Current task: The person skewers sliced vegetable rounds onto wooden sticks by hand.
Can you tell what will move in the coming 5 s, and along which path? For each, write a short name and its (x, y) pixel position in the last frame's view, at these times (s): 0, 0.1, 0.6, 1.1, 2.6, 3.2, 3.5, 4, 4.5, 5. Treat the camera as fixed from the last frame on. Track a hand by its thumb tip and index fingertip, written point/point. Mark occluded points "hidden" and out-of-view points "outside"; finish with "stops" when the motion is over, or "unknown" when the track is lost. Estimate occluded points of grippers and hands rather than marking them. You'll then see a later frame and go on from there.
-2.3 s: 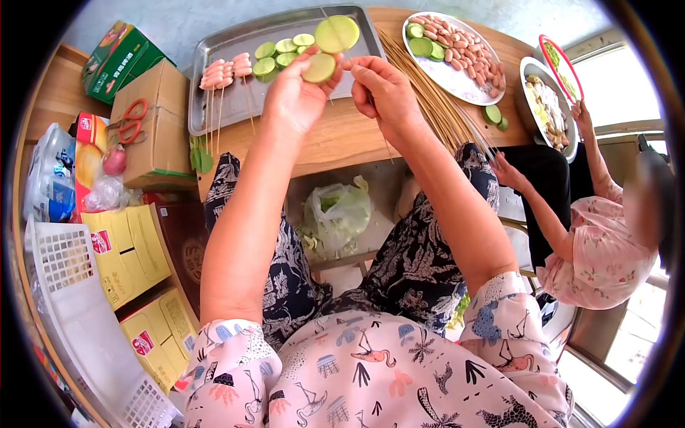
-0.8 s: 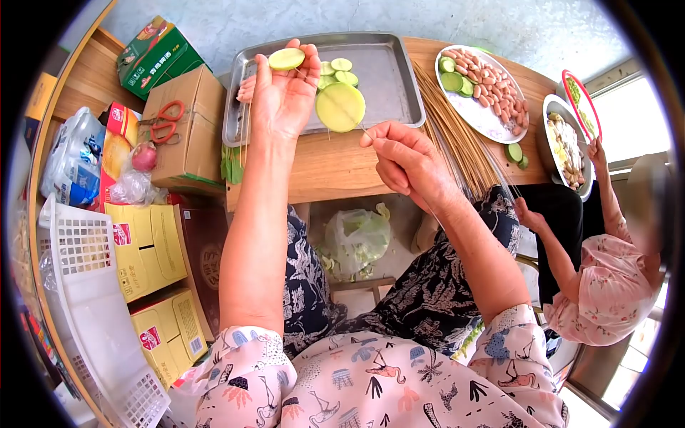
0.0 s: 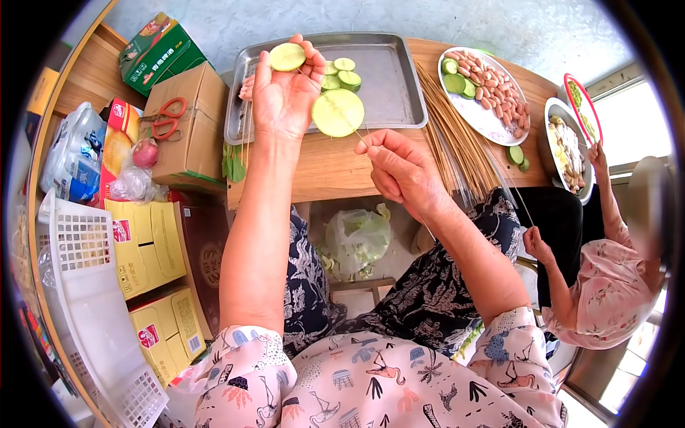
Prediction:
large pale green vegetable slice: (338, 112) (338, 113) (337, 114) (337, 113) (322, 118) (322, 115) (322, 116) (323, 116) (324, 115) (331, 111)
small pale green vegetable slice: (287, 57) (288, 57) (288, 57) (290, 56) (269, 64) (277, 62) (276, 62) (278, 63) (278, 63) (285, 63)
thin wooden skewer: (374, 154) (374, 154) (372, 154) (371, 153) (360, 158) (358, 156) (358, 156) (359, 156) (359, 155) (368, 151)
left hand: (266, 51)/(299, 39) (267, 51)/(299, 40) (267, 51)/(302, 39) (269, 51)/(302, 39) (244, 65)/(276, 49) (252, 64)/(289, 46) (250, 63)/(287, 46) (253, 63)/(289, 46) (252, 63)/(289, 47) (261, 59)/(298, 47)
right hand: (374, 147)/(363, 152) (374, 147)/(363, 153) (371, 147)/(360, 153) (371, 146)/(360, 152) (358, 150)/(348, 157) stops

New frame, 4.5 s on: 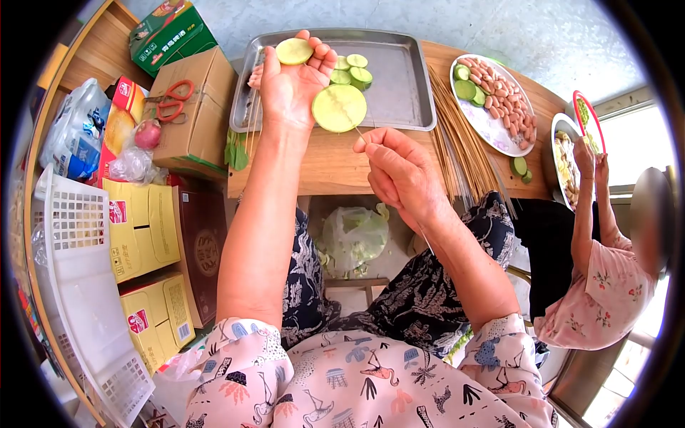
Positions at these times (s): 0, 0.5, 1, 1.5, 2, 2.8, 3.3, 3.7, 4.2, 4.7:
large pale green vegetable slice: (339, 108) (347, 104) (351, 100) (350, 98) (344, 94) (343, 96) (341, 100) stops
small pale green vegetable slice: (294, 51) (302, 52) (314, 53) (320, 57) (321, 58) (323, 60) (319, 57) (308, 57) (307, 62) (315, 67)
thin wooden skewer: (371, 152) (381, 148) (384, 144) (380, 143) (371, 142) (369, 142) (367, 145) stops
left hand: (268, 49)/(308, 36) (278, 46)/(317, 37) (292, 48)/(332, 40) (299, 50)/(339, 44) (301, 51)/(338, 43) (292, 55)/(343, 49) (283, 56)/(338, 49) (279, 55)/(330, 41) (288, 55)/(325, 49) (302, 59)/(333, 53)
right hand: (372, 143)/(359, 149) (381, 140)/(370, 146) (384, 135)/(372, 142) (379, 135)/(369, 140) (370, 130)/(360, 135) (366, 129)/(357, 134) (361, 125)/(353, 133) stops

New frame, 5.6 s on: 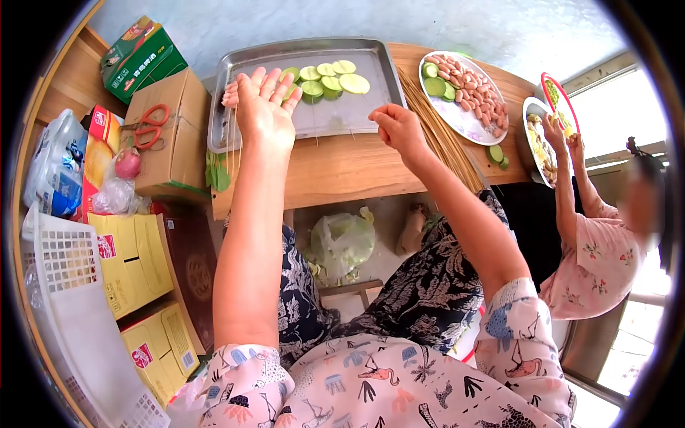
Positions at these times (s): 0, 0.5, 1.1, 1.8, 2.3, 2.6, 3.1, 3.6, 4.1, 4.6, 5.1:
thin wooden skewer: (375, 112) (360, 100) hidden hidden (368, 114) stops
thin wooden skewer: hidden hidden hidden hidden (449, 153) (462, 142) (454, 138) (444, 134) (429, 128) (428, 163) (459, 165)
thick green vegetable slice: hidden hidden hidden hidden hidden hidden hidden hidden (399, 111) (409, 155) (429, 158)
green vegetable slice: hidden hidden hidden hidden hidden hidden hidden hidden hidden (406, 150) (365, 182)
left hand: (240, 75)/(263, 71) (248, 70)/(275, 64) (262, 71)/(289, 66) (282, 66)/(308, 65) (282, 67)/(309, 65) (286, 70)/(315, 66) (303, 66)/(325, 67) (312, 67)/(334, 69) (405, 136)/(389, 89) (404, 166)/(397, 137) (357, 195)/(364, 162)
right hand: (374, 116)/(372, 122) (358, 98)/(358, 102) (436, 116)/(433, 116) (433, 152)/(434, 152) (439, 152)/(441, 153) (451, 134)/(450, 138) (446, 93)/(449, 90) (442, 83)/(447, 86) (413, 106)/(419, 108) (417, 143)/(416, 147) (444, 151)/(444, 152)

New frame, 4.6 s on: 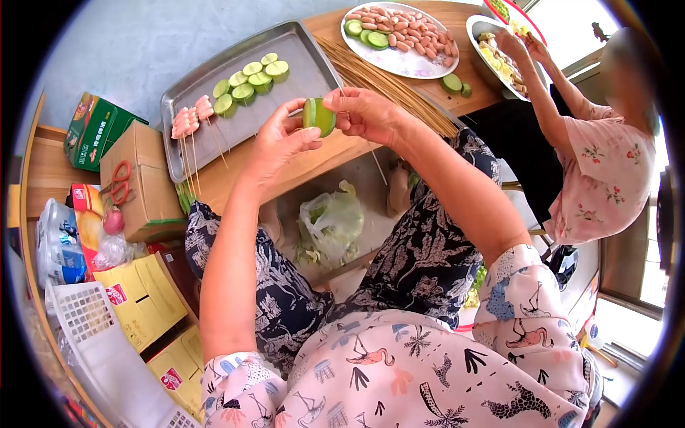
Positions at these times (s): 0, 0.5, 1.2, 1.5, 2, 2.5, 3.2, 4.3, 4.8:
thin wooden skewer: (348, 116) (391, 105) (342, 178) (356, 179) (311, 264) (293, 263) (289, 263) hidden hidden
thick green vegetable slice: (324, 117) (354, 110) (298, 204) (243, 188) (216, 173) (214, 179) stops
green vegetable slice: (310, 113) (309, 158) (302, 160) stops
left hand: (318, 129)/(310, 104) (308, 173)/(305, 140) (264, 182)/(304, 165) (221, 183)/(245, 156) (195, 165)/(226, 148) (191, 172)/(222, 155) (191, 172)/(224, 155) (187, 174)/(219, 155) (186, 175)/(218, 155)
right hand: (326, 101)/(330, 105) (367, 98)/(369, 99) (314, 184)/(316, 180) (355, 181)/(332, 193) (306, 264)/(287, 256) (287, 260)/(269, 258) (283, 259)/(267, 261) unknown

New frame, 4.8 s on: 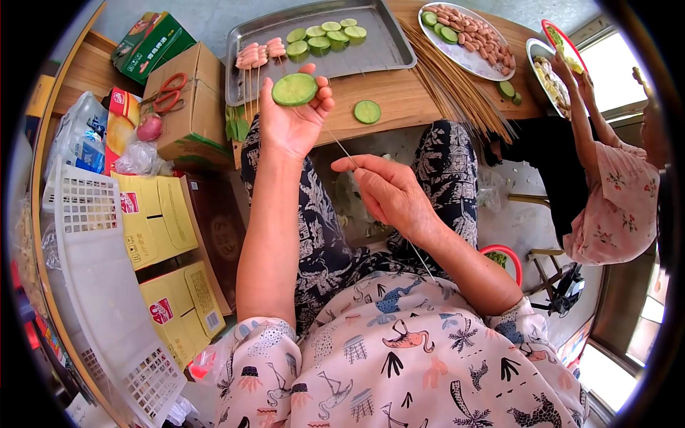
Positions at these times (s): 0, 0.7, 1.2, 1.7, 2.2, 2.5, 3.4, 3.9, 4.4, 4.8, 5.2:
thin wooden skewer: hidden hidden (359, 178) (351, 169) (344, 161) (347, 158) (347, 169) (345, 168) (344, 160) (342, 156) (338, 144)
thick green vegetable slice: (294, 90) (294, 90) (293, 91) (294, 92) (299, 96) (301, 96) (289, 94) (290, 93) (303, 96) (296, 95) (308, 97)
left hand: (268, 80)/(313, 66) (267, 80)/(311, 67) (267, 81)/(313, 67) (272, 82)/(314, 70) (277, 85)/(321, 72) (276, 83)/(324, 70) (267, 85)/(307, 68) (268, 83)/(311, 68) (283, 85)/(326, 71) (272, 86)/(312, 68) (278, 87)/(327, 71)

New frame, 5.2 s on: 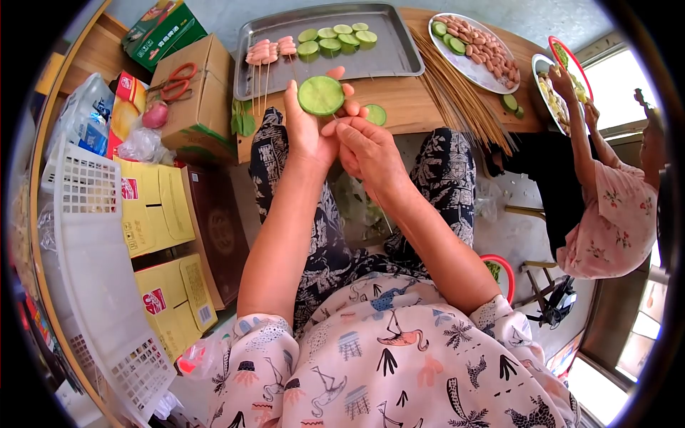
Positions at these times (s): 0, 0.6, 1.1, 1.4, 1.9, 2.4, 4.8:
thin wooden skewer: (348, 143) (345, 141) (439, 142) (473, 165) (474, 170) (430, 182) hidden
thick green vegetable slice: (321, 95) (320, 89) (432, 98) (470, 124) (470, 128) (408, 133) hidden
green vegetable slice: (374, 116) (374, 116) (374, 116) (378, 116) (398, 101) (353, 67) (324, 79)
left hand: (293, 83)/(342, 72) (295, 79)/(335, 70) (378, 106)/(374, 102) (383, 127)/(381, 100) (407, 97)/(401, 91) (335, 59)/(364, 60) (302, 70)/(337, 58)
right hand: (342, 124)/(326, 133) (370, 123)/(354, 130) (439, 147)/(429, 149) (475, 169)/(465, 168) (476, 174)/(465, 173) (435, 189)/(419, 187) unknown

